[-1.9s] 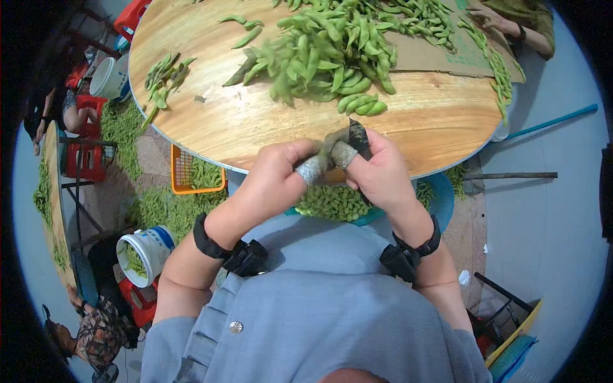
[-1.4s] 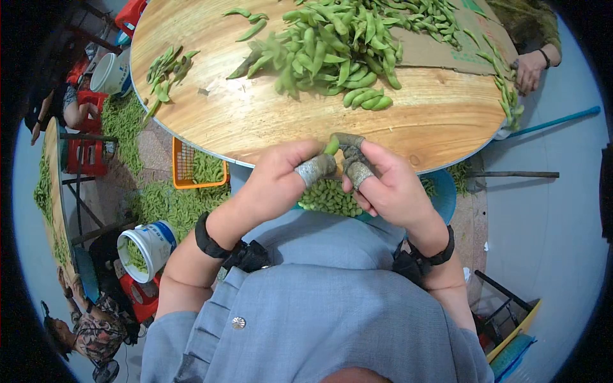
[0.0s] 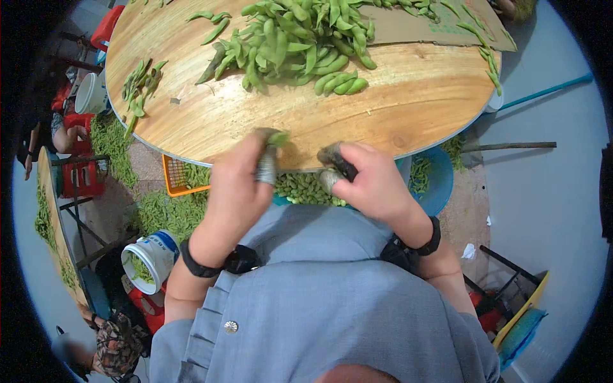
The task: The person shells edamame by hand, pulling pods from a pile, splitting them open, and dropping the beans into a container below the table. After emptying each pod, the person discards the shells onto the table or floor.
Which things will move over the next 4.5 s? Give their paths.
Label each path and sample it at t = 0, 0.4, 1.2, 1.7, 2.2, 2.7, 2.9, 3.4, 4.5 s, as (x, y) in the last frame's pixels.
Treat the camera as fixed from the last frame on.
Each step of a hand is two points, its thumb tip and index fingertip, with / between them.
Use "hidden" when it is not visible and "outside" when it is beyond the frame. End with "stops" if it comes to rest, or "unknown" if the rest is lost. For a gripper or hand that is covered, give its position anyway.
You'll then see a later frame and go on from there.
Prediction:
small black-taped knife: (343, 166) (372, 87) (336, 143) (323, 153) (327, 151) (332, 161) (331, 178) (357, 90) (359, 101)
green edamame pod: (357, 86) (351, 90) (311, 132) (304, 140) (298, 136) (328, 202) (240, 158) hidden hidden
green edamame pod: (346, 86) (346, 86) (346, 86) (346, 86) (346, 86) (346, 86) (346, 86) (343, 84) (298, 107)
green edamame pod: (339, 81) (339, 81) (339, 81) (339, 81) (339, 81) (339, 81) (339, 81) hidden (331, 97)
left hand: (271, 160)/(280, 140) (147, 163)/(137, 147) (304, 152)/(316, 144) (296, 159)/(298, 154) (294, 150)/(297, 137) (308, 201)/(308, 195) (231, 167)/(235, 164) (168, 161)/(161, 153) (283, 128)/(281, 113)
right hand: (332, 175)/(340, 164) (363, 96)/(369, 80) (341, 159)/(321, 126) (327, 167)/(303, 137) (331, 168)/(307, 135) (324, 176)/(319, 182) (318, 185)/(318, 168) (351, 101)/(363, 92) (343, 109)/(344, 101)

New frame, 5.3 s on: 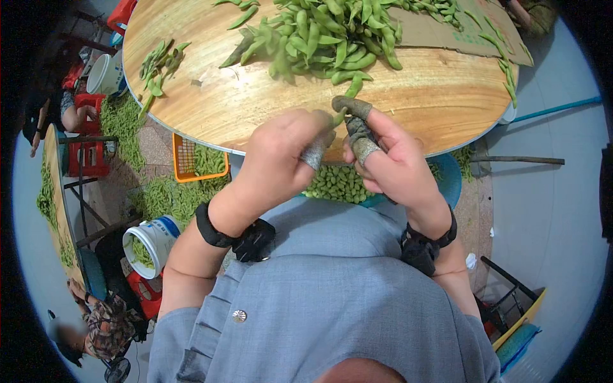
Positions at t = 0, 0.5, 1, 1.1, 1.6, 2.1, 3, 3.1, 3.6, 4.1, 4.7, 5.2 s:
small black-taped knife: (359, 131) (358, 138) (363, 145) (374, 140) (368, 129) (357, 107) (346, 145) (343, 148) (347, 140) (370, 146) (370, 106) (381, 105)
green edamame pod: (338, 119) (337, 128) (338, 134) (343, 137) (230, 134) hidden hidden hidden hidden hidden hidden hidden
green edamame pod: (354, 87) (354, 87) (354, 87) (354, 87) (354, 87) (322, 141) (326, 139) (326, 140) (330, 131) (345, 146) (266, 136) hidden
green edamame pod: (351, 76) (351, 76) (351, 76) (351, 76) (351, 76) (351, 76) (351, 76) (351, 76) (351, 76) (351, 76) (351, 76) (357, 92)
left hand: (314, 141)/(326, 127) (325, 139)/(322, 126) (325, 140)/(335, 145) (325, 150)/(331, 144) (227, 152)/(224, 129) (304, 149)/(311, 137) (319, 151)/(321, 141) (306, 139)/(324, 143) (305, 149)/(310, 136) (321, 163)/(335, 144) (253, 153)/(254, 138) (287, 150)/(297, 134)
right hand: (363, 153)/(341, 110) (358, 157)/(339, 126) (362, 166)/(345, 142) (360, 157)/(353, 136) (357, 141)/(368, 130) (330, 121)/(335, 117) (345, 154)/(324, 128) (349, 154)/(325, 131) (349, 158)/(326, 130) (358, 157)/(349, 145) (355, 120)/(363, 108) (366, 111)/(377, 99)

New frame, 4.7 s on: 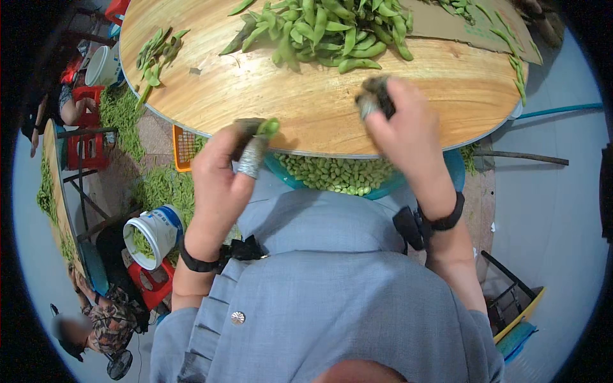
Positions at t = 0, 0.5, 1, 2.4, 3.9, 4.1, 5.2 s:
small black-taped knife: (381, 98) (392, 96) (361, 127) (356, 143) (377, 144) (382, 152) (362, 181)
green edamame pod: (359, 64) (367, 82) (326, 119) (329, 126) (348, 153) (330, 146) hidden
left hand: (255, 145)/(257, 129) (292, 142)/(302, 125) (319, 152)/(328, 134) (321, 148)/(333, 136) (335, 177)/(351, 162) (313, 164)/(323, 151) (195, 145)/(185, 137)
right hand: (365, 112)/(373, 99) (376, 102)/(387, 90) (347, 143)/(359, 126) (358, 167)/(339, 139) (362, 165)/(364, 149) (365, 166)/(375, 153) (354, 202)/(354, 181)

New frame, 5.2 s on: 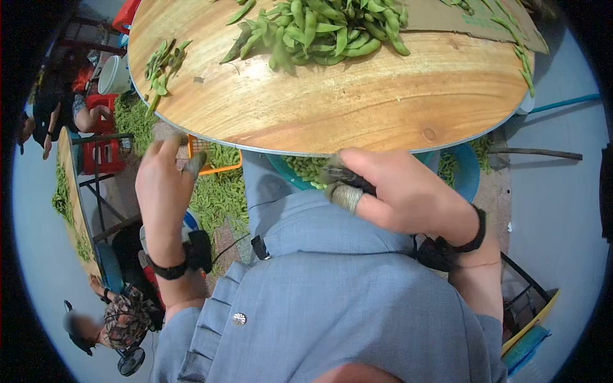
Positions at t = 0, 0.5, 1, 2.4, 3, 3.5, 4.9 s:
small black-taped knife: (352, 179) (361, 167) (372, 151) (382, 144) (380, 145) (380, 155) (381, 122)
green edamame pod: hidden hidden (264, 50) (349, 128) (355, 144) (355, 152) (339, 137)
left hand: (198, 149)/(188, 142) (268, 61)/(266, 51) (273, 75)/(282, 66) (339, 151)/(352, 147) (335, 162)/(348, 144) (349, 174)/(347, 157) (334, 142)/(342, 142)
right hand: (345, 201)/(345, 180) (296, 260)/(246, 214) (366, 176)/(347, 147) (385, 163)/(361, 127) (381, 160)/(355, 130) (382, 173)/(357, 147) (358, 137)/(354, 136)

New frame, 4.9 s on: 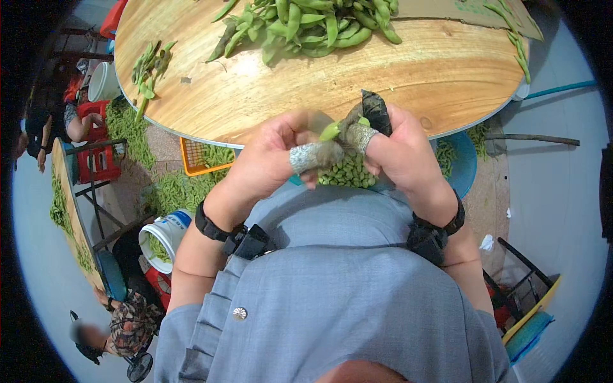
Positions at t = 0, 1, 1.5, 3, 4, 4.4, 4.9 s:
small black-taped knife: (375, 113) (367, 136) (363, 124) (379, 133) (373, 149) (357, 156) (399, 109)
green edamame pod: (331, 131) (335, 116) (339, 113) (335, 132) (337, 157) (310, 161) hidden
short broken piece of edamame pod: (364, 123) (392, 89) (392, 89) (392, 89) (392, 89) (392, 89) (364, 104)
left hand: (326, 136)/(335, 136) (328, 140)/(339, 143) (326, 139)/(331, 130) (325, 150)/(330, 150) (316, 182)/(319, 171) (282, 168)/(291, 170) (171, 151)/(169, 147)
right hand: (352, 130)/(348, 128) (371, 151)/(347, 133) (363, 142)/(338, 112) (360, 142)/(350, 133) (349, 167)/(353, 152) (341, 178)/(341, 164) (381, 118)/(383, 97)

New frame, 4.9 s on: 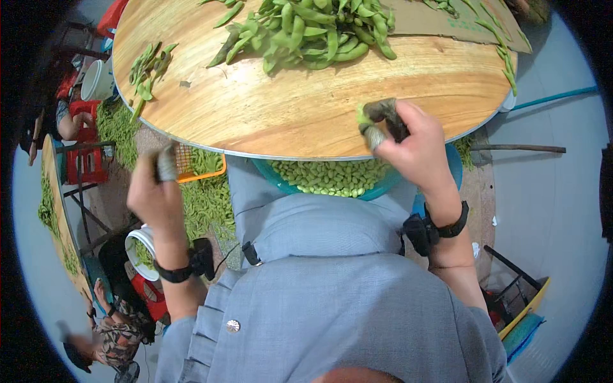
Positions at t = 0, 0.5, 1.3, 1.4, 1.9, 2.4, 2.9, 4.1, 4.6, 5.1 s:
small black-taped knife: (394, 122) (373, 137) (364, 130) (366, 131) (366, 135) (351, 141) (353, 140) (364, 128) (363, 140) (360, 145)
short broken piece of edamame pod: (362, 116) (331, 142) (324, 143) (324, 149) (317, 120) (323, 130) (325, 129) (331, 142) (327, 147) (314, 130)
left hand: (170, 154)/(168, 150) (319, 144)/(329, 150) (322, 153)/(324, 131) (319, 153)/(324, 148) (312, 139)/(320, 139) (321, 149)/(327, 145) (309, 151)/(320, 132) (322, 151)/(332, 156) (316, 137)/(330, 150) (324, 149)/(336, 149)
right hand: (376, 130)/(379, 110) (346, 153)/(343, 136) (342, 143)/(336, 133) (343, 144)/(338, 131) (364, 151)/(347, 124) (359, 165)/(333, 133) (361, 164)/(331, 123) (343, 146)/(336, 139) (343, 148)/(337, 122) (342, 154)/(337, 133)

